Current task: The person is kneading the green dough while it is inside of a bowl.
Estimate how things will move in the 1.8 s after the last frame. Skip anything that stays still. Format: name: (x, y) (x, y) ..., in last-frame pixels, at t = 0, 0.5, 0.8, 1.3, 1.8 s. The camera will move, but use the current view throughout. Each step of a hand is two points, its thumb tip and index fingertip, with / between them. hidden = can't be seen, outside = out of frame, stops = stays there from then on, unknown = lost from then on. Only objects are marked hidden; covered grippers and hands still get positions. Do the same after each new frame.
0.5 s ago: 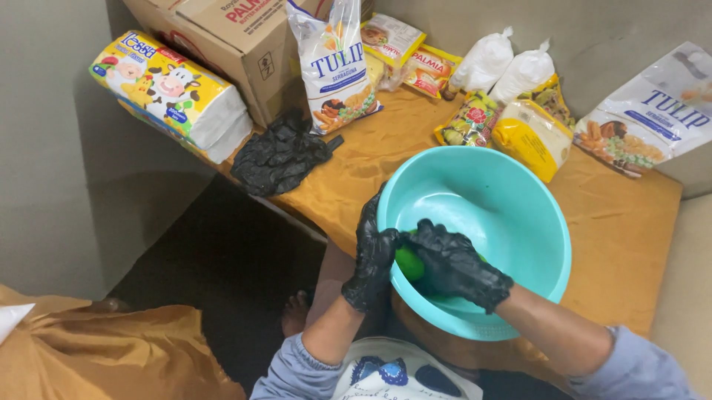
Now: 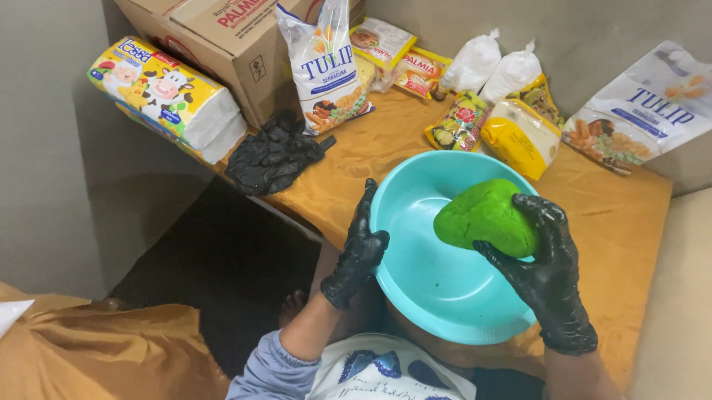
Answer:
green dough: (487, 219) (458, 213) (460, 218) (454, 216) (449, 227)
left hand: (382, 236)/(370, 180) (470, 205)/(468, 195) (465, 217)/(470, 223) (445, 222)/(457, 206) (448, 238)/(450, 212)
right hand: (475, 246)/(517, 204) (473, 238)/(480, 216) (477, 243)/(473, 231) (472, 234)/(468, 223) (460, 234)/(458, 222)

